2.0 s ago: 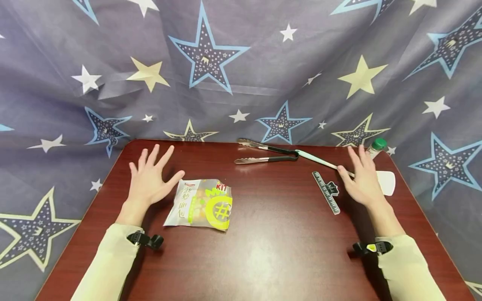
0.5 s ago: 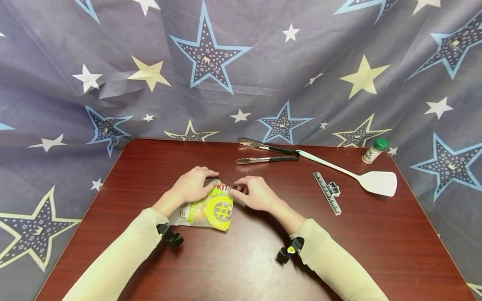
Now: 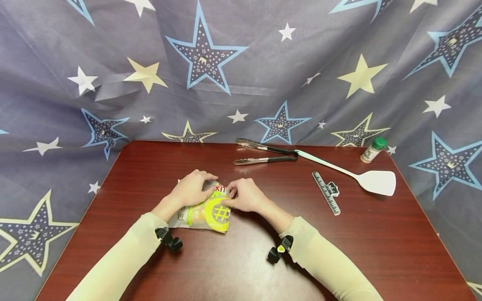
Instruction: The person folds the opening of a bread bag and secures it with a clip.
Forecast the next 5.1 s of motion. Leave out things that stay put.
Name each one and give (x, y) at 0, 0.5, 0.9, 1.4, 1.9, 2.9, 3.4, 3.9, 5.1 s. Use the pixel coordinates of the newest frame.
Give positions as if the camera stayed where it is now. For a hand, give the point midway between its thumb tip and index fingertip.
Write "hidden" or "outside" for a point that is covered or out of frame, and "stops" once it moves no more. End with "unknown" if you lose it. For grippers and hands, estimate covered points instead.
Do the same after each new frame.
piano-key patterned clip: (328, 192) (328, 192) (328, 192) (328, 192) (328, 192) (328, 192) (328, 192) (328, 192) (327, 182)
left hand: (212, 182) (209, 187) (206, 187) stops
right hand: (219, 198) (219, 197) (219, 198) (223, 198) (220, 197) (279, 163) (317, 164) (331, 178) (322, 172)

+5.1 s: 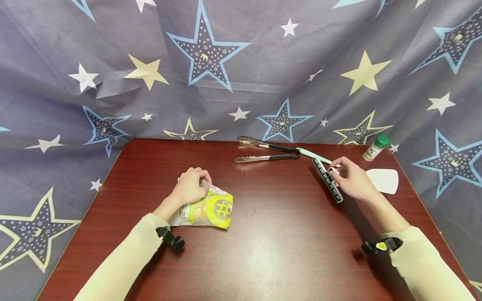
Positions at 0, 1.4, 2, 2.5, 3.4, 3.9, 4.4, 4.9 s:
piano-key patterned clip: (329, 180) (287, 186) (270, 191) (259, 195) (251, 202) (252, 202) (250, 204) (248, 206)
right hand: (324, 170) (277, 178) (265, 182) (254, 188) (247, 194) (248, 194) (246, 195) (243, 196)

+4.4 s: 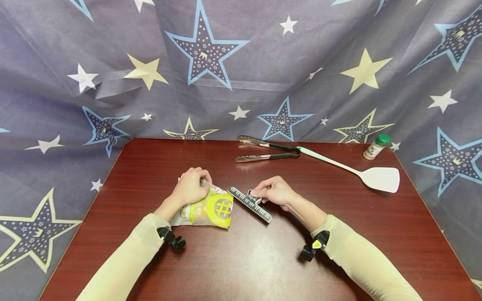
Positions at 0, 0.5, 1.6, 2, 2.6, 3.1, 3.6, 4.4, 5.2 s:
piano-key patterned clip: (251, 203) (248, 205) (242, 203) (244, 203) (247, 201) (245, 199) (241, 197) (234, 193) (228, 189)
left hand: (205, 185) (205, 185) (205, 185) (204, 180) (199, 200) stops
right hand: (247, 194) (243, 196) (237, 196) (239, 194) (242, 192) (240, 191) (236, 189) (231, 186) (224, 181)

